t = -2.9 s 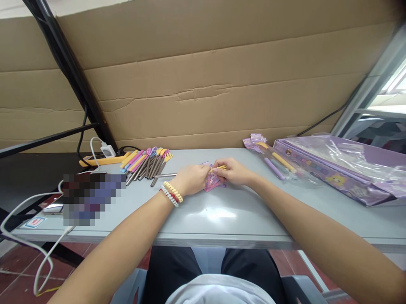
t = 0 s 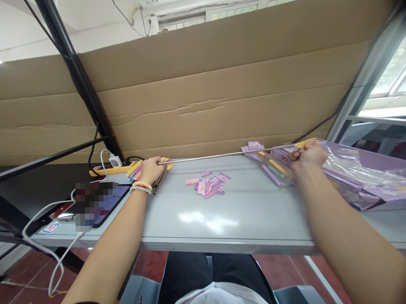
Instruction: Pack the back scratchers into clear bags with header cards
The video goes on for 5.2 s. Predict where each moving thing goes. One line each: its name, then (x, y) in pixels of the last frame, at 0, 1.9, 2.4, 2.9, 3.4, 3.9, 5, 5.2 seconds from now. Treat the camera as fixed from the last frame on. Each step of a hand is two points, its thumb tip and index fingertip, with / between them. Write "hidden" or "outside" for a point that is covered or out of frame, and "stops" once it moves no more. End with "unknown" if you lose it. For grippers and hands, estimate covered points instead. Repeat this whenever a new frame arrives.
telescopic metal back scratcher with yellow claw: (228, 155) (225, 155) (221, 135) (250, 160) (281, 157) (285, 155) (281, 155) (281, 156)
yellow handle grip: (134, 167) (134, 167) (134, 167) (134, 167) (134, 167) hidden (168, 166) (168, 166)
left hand: (165, 163)/(162, 168) (178, 170)/(177, 175) (176, 163)/(173, 171) (185, 172)/(182, 169) (137, 169)/(130, 170) unknown
right hand: (306, 141)/(308, 146) (273, 140)/(270, 147) (250, 141)/(253, 154) (234, 150)/(222, 162) (233, 156)/(232, 156) (233, 155)/(232, 157) (225, 163)/(228, 165) (226, 162)/(228, 164)

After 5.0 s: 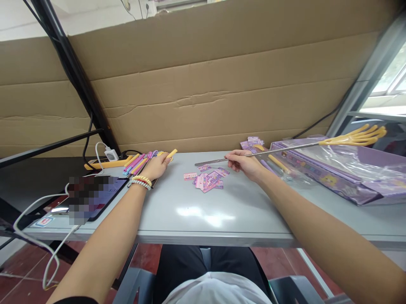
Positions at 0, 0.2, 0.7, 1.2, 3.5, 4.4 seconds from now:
telescopic metal back scratcher with yellow claw: (282, 149) (282, 150) (269, 152) (270, 153) (222, 155) (223, 157)
yellow handle grip: (166, 160) (166, 160) (170, 165) (171, 168) (160, 168) (162, 169)
left hand: (170, 158)/(170, 163) (169, 160)/(172, 160) (181, 163)/(175, 170) (182, 167)/(180, 172) (173, 168)/(168, 173) (176, 170)/(169, 176)

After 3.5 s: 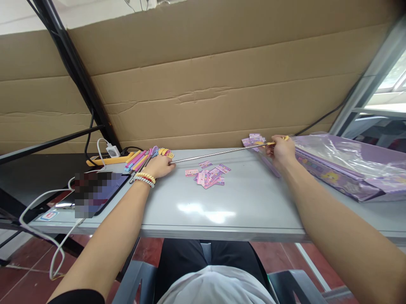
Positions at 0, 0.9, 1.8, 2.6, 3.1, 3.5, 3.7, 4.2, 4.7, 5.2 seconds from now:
left hand: (174, 165)/(169, 170) (177, 167)/(170, 173) (178, 165)/(174, 164) (178, 170)/(172, 174) (173, 162)/(170, 163) (177, 159)/(161, 162) (177, 159)/(160, 162) (169, 165)/(162, 164) (170, 164)/(165, 165) (171, 165)/(165, 166)

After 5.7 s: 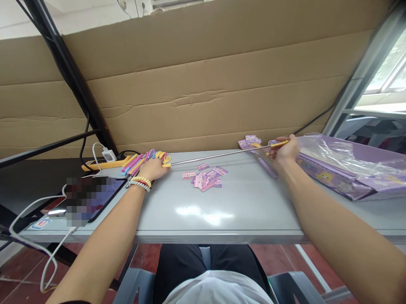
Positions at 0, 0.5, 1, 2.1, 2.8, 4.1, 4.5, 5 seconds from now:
telescopic metal back scratcher with yellow claw: (219, 155) (218, 158) (215, 158) (204, 161) (202, 165) (198, 169) (200, 170) (202, 170)
yellow handle grip: (159, 167) (159, 169) (158, 169) (162, 169) (178, 172) (179, 168) (182, 170) (184, 171)
left hand: (168, 167)/(164, 169) (168, 168)/(164, 173) (166, 168)/(164, 172) (169, 170)/(166, 173) (188, 173)/(182, 177) (178, 169)/(177, 169) (183, 172)/(178, 173) (189, 174)/(180, 174)
right hand: (291, 138)/(279, 139) (282, 141)/(279, 141) (272, 141)/(273, 142) (238, 148)/(243, 147) (221, 155)/(226, 156) (217, 170)/(217, 172) stops

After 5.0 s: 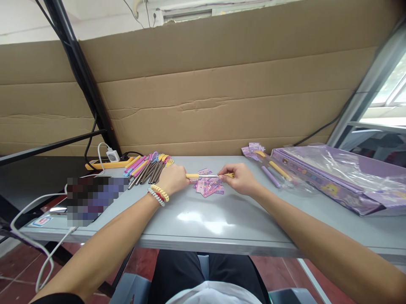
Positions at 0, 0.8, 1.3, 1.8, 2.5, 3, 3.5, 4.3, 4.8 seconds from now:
telescopic metal back scratcher with yellow claw: (204, 176) (205, 178) (204, 179) (206, 177) (220, 152) (229, 149) (217, 155) (193, 175) (207, 166)
yellow handle grip: (187, 176) (189, 180) (189, 181) (191, 177) (157, 158) (160, 149) (154, 158) (173, 175) (192, 168)
left hand: (191, 178)/(181, 178) (189, 181)/(183, 182) (194, 181)/(185, 184) (196, 180)/(191, 180) (171, 159)/(172, 161) (178, 149)/(175, 150) (181, 159)/(174, 159) (206, 173)/(201, 170) (202, 167)/(198, 167)
right hand: (220, 177)/(219, 179) (218, 180)/(217, 182) (218, 180)/(215, 182) (217, 179)/(216, 177) (267, 146)/(274, 144) (292, 142)/(294, 142) (274, 150)/(276, 149) (215, 168)/(218, 174) (222, 161)/(224, 165)

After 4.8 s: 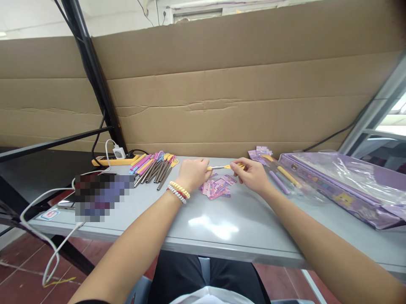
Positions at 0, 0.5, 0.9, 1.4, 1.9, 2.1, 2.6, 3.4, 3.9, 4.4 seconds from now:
telescopic metal back scratcher with yellow claw: (214, 168) (238, 168) (247, 166) (246, 172) (241, 177) (242, 181) (242, 184) (241, 185) (236, 183) (235, 183)
yellow handle grip: (199, 169) (223, 174) (245, 182) (254, 189) (254, 193) (257, 195) (258, 195) (258, 196) (254, 193) (254, 189)
left hand: (209, 169)/(204, 169) (223, 179)/(212, 185) (219, 180)/(209, 186) (217, 183)/(209, 186) (216, 184)/(209, 187) (215, 186)/(208, 189) (215, 190)/(204, 193) stops
right hand: (231, 164)/(231, 168) (230, 172)/(223, 166) (244, 155)/(243, 169) (238, 163)/(238, 172) (232, 174)/(237, 179) (232, 177)/(240, 182) (230, 182)/(239, 185) (230, 184)/(237, 188) (228, 184)/(232, 189) (232, 181)/(229, 178)

